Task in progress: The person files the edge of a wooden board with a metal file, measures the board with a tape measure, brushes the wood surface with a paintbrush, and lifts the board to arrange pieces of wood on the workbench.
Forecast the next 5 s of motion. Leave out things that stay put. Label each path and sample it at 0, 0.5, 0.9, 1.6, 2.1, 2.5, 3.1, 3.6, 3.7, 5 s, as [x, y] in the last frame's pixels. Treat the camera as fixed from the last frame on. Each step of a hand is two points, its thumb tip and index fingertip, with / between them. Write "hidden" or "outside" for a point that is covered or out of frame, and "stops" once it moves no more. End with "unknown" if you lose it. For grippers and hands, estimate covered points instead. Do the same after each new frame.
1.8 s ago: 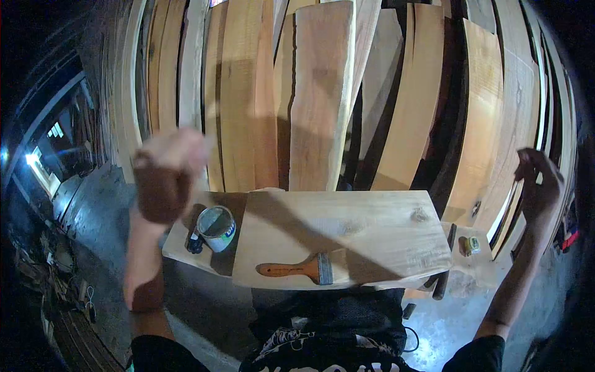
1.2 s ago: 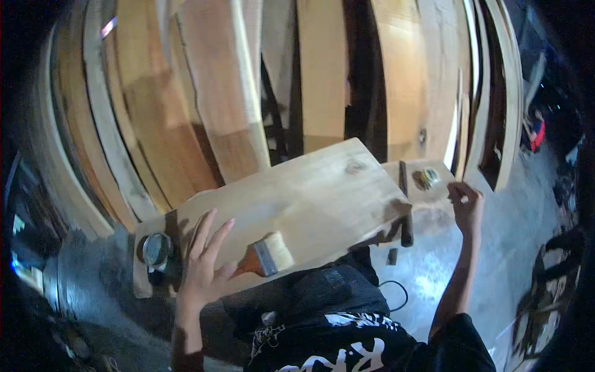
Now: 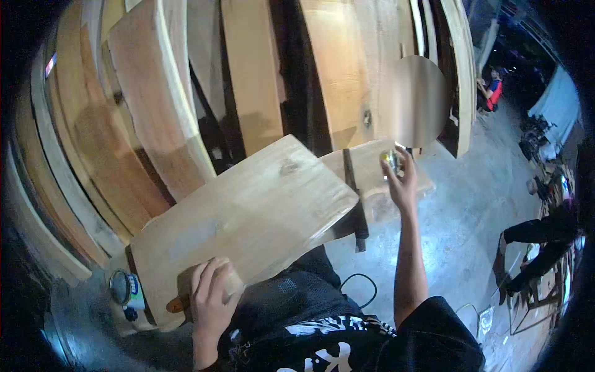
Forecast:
paintbrush with orange wooden handle: [212, 290] [252, 300] [254, 298] [256, 291] [258, 287] stops
yellow and clear tape measure: [391, 161] [270, 227] [253, 242] [210, 287] [280, 214] [357, 169] [357, 172] [357, 172] [357, 172] [334, 142]
left hand: [238, 293]/[229, 270] [265, 297]/[259, 284] [267, 295]/[255, 291] [184, 288]/[187, 280] [169, 297]/[173, 305] [144, 312]/[144, 302] [157, 320]/[146, 314] [150, 315]/[146, 310] [151, 317]/[145, 311] [130, 300]/[132, 296]
right hand: [384, 162]/[396, 148] [267, 235]/[273, 197] [250, 255]/[246, 223] [212, 309]/[196, 270] [270, 240]/[267, 196] [347, 185]/[357, 151] [353, 183]/[360, 157] [352, 184]/[360, 158] [350, 183]/[358, 157] [338, 146]/[342, 119]

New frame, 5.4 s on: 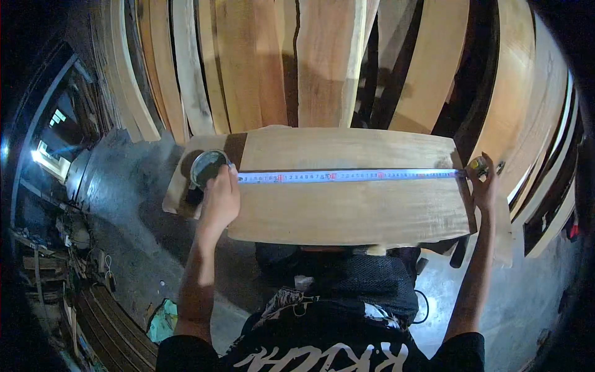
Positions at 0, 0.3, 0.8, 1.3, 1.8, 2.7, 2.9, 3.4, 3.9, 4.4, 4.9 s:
yellow and clear tape measure: [478, 168] [477, 169] [481, 145] [469, 142] [468, 141] [432, 124] [432, 125] [427, 118] [429, 123] stops
left hand: [233, 169]/[231, 175] [238, 169]/[232, 173] [222, 118]/[218, 123] [241, 132]/[237, 136] [246, 135]/[244, 135] [412, 255]/[402, 259] [427, 268]/[421, 270] [436, 263]/[426, 262] [431, 265]/[427, 246] [431, 261]/[425, 246] [435, 254]/[430, 247]
right hand: [469, 170]/[482, 154] [469, 171]/[482, 155] [472, 146]/[485, 130] [460, 141]/[472, 129] [460, 140]/[472, 128] [424, 133]/[424, 108] [425, 134]/[420, 107] [423, 126]/[413, 106] [423, 129]/[417, 110] [423, 127]/[420, 109] [423, 124]/[422, 110]

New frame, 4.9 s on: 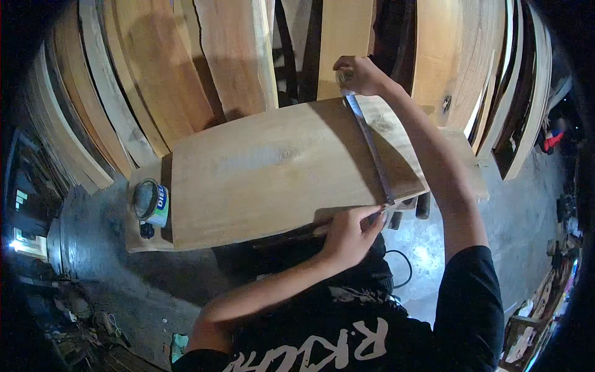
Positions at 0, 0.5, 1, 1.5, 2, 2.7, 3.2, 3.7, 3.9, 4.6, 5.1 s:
paintbrush with orange wooden handle: [301, 235] [301, 235] [301, 235] [301, 235] [301, 235] [301, 235] [302, 235] [307, 237] [312, 236] [267, 255] [258, 219]
yellow and clear tape measure: [345, 78] [383, 64] [462, 148] [460, 165] stops
long dark metal file: [423, 202] [423, 202] [423, 202] [423, 202] [430, 174] [480, 170] [469, 169] [471, 183] stops
left hand: [387, 216]/[381, 209] [381, 230]/[378, 219] [270, 235]/[271, 226] [260, 252]/[261, 243] [260, 259]/[256, 239] [269, 250]/[270, 239] [270, 250]/[271, 239] [276, 253]/[274, 245] [279, 256]/[274, 245] [221, 259]/[235, 245] [226, 212]/[217, 196]
right hand: [341, 82]/[337, 69] [382, 60]/[385, 43] [465, 141]/[468, 133] [478, 166]/[477, 166] [420, 200]/[430, 184] [480, 194]/[484, 188] [472, 194]/[476, 186] [484, 186]/[493, 180] [487, 176]/[495, 168] [289, 278]/[289, 265] [259, 218]/[251, 204]

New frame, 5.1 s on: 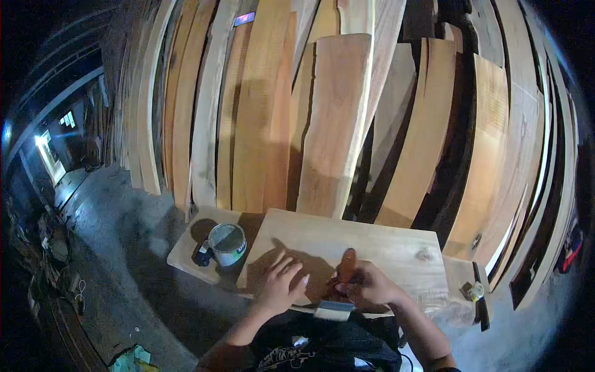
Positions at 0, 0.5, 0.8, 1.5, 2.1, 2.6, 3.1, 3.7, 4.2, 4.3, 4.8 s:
paintbrush with orange wooden handle: [340, 288] [348, 213] [352, 215] [306, 210] [251, 269] [202, 214] [215, 236] stops
left hand: [304, 279]/[300, 266] [305, 279]/[302, 266] [308, 277]/[301, 262] [300, 272]/[284, 245] [264, 279]/[242, 257] [204, 202]/[198, 204] [213, 226]/[204, 223] [235, 269]/[225, 262] [247, 262]/[255, 272] [251, 262]/[258, 273] [258, 267]/[254, 264]
right hand: [339, 288]/[335, 279] [344, 214]/[343, 209] [347, 216]/[348, 211] [305, 215]/[304, 209] [302, 281]/[299, 268] [428, 275]/[427, 268] [440, 276]/[440, 270] [445, 283]/[447, 282] [439, 266]/[434, 275] [439, 267]/[432, 272] [433, 270]/[430, 281]

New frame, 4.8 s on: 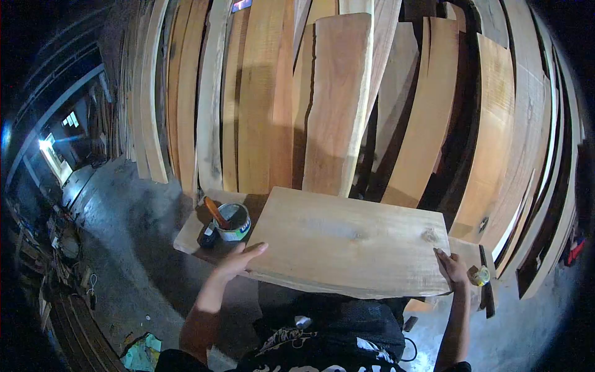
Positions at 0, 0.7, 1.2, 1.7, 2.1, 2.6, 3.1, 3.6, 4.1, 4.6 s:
large pale wooden board with knots: [349, 244] [348, 244] [347, 243] [350, 243] [359, 231] [341, 186] [243, 164] [227, 219] [237, 318] [250, 320]
left hand: [263, 247]/[259, 245] [267, 238]/[266, 238] [270, 243]/[268, 234] [269, 243]/[264, 236] [271, 228]/[265, 225] [224, 134]/[231, 153] [48, 159]/[70, 163] [151, 309]/[155, 296] [211, 349]/[223, 346] [236, 349]/[248, 345]
right hand: [439, 251]/[436, 262] [443, 249]/[434, 249] [439, 250]/[437, 259] [439, 249]/[436, 252] [457, 244]/[456, 244] [467, 233]/[466, 230] [442, 166]/[437, 163] [231, 228]/[247, 188] [218, 305]/[228, 291] [227, 311]/[242, 297]

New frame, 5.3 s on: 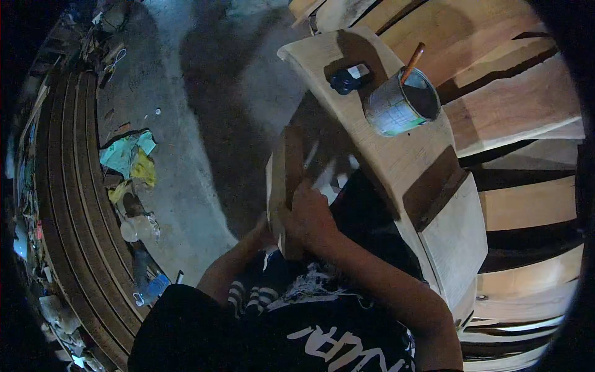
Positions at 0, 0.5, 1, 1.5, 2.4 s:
large pale wooden board with knots: [284, 191] [285, 189] [294, 186] [298, 192] hidden
left hand: [266, 203]/[282, 208] [272, 206]/[288, 210] [271, 190]/[285, 198] [278, 189]/[285, 197] [442, 207]/[464, 151]
right hand: [277, 206]/[302, 193] [285, 203]/[309, 180] [299, 203]/[311, 190] [326, 211]/[341, 183] [484, 294]/[491, 289]

